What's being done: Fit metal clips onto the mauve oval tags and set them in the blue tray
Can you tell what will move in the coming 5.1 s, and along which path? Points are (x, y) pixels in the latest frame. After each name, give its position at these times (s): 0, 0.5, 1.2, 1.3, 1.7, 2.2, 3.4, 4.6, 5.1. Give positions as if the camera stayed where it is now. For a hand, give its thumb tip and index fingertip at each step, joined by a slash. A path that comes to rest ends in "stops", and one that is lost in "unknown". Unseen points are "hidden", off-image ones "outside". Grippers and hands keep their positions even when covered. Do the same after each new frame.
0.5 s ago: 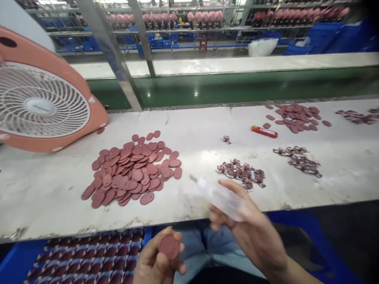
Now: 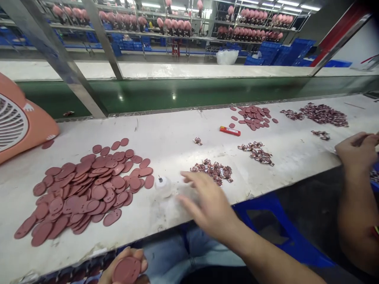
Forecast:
mauve oval tag: hidden (142, 272) outside outside outside outside outside outside outside
small maroon and white clip: hidden (220, 199) (157, 282) outside outside outside outside outside outside
right hand: (184, 193)/(183, 177) (218, 201)/(220, 200) (183, 270)/(173, 273) (184, 271)/(174, 276) (184, 276)/outside outside outside outside (171, 281)/outside

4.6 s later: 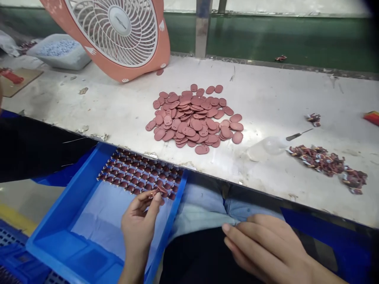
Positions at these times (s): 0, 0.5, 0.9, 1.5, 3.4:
clear glue bottle with needle tip: (268, 148) (268, 148) (268, 148) (291, 186) hidden
mauve oval tag: (155, 193) (159, 211) (163, 202) stops
small maroon and white clip: (160, 191) (164, 207) (169, 203) stops
mauve oval tag: hidden hidden hidden (227, 196) (245, 209)
left hand: (162, 194)/(158, 194) (164, 206)/(167, 205) (164, 201)/(163, 198) (215, 192)/(226, 197) (252, 227)/(244, 200)
right hand: (233, 230)/(224, 228) (243, 219)/(235, 216) (268, 203)/(266, 196) (279, 192)/(263, 184) unknown

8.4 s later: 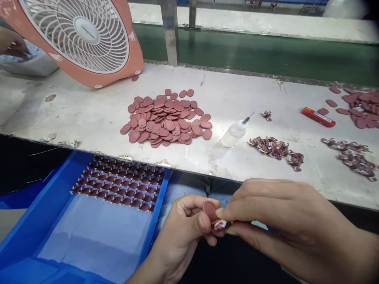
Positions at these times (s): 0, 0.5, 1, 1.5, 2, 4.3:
mauve oval tag: (210, 213) (203, 225) (191, 214) (185, 212) (172, 203) (38, 195)
small maroon and white clip: (220, 225) (215, 246) (209, 239) (201, 223) (188, 209) (30, 197)
left hand: (210, 216)/(217, 211) (224, 254)/(215, 218) (210, 235)/(211, 210) (192, 214)/(205, 210) (178, 200)/(200, 204) (118, 158)/(109, 143)

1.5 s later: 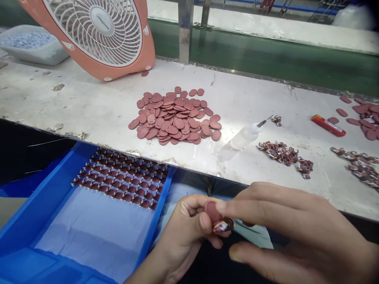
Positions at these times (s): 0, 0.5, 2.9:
mauve oval tag: (213, 214) (195, 202) (44, 185)
small maroon and white clip: (224, 226) (208, 211) (36, 186)
left hand: (208, 215)/(218, 211) (191, 199)/(211, 205) (125, 152)/(117, 137)
right hand: (235, 240)/(218, 216) (216, 214)/(204, 208) (245, 154)/(271, 132)

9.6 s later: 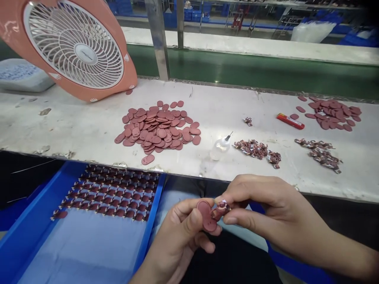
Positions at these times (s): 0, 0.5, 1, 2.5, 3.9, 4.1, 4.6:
mauve oval tag: (207, 215) (206, 212) (205, 212) (205, 211) (199, 207) (198, 208) (192, 203)
small maroon and white clip: (221, 209) (212, 208) (209, 210) (203, 222) (196, 219) (191, 216) (188, 204)
left hand: (204, 205)/(214, 208) (203, 205)/(213, 214) (203, 201)/(214, 207) (211, 220)/(214, 205) (200, 211)/(209, 202) (196, 207)/(210, 203) (183, 195)/(198, 210)
right hand: (223, 216)/(217, 212) (218, 216)/(203, 207) (221, 214)/(206, 212) unknown

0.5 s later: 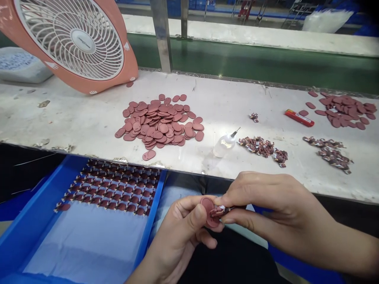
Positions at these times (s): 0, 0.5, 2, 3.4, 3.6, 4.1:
mauve oval tag: (210, 212) (208, 211) (209, 211) (202, 208) (202, 208) (194, 202)
small maroon and white clip: (219, 211) (215, 213) (210, 227) (201, 224) (196, 220) (191, 204)
left hand: (207, 204)/(217, 214) (206, 201)/(218, 207) (216, 223)/(219, 205) (205, 212)/(213, 202) (200, 207)/(214, 203) (185, 193)/(201, 209)

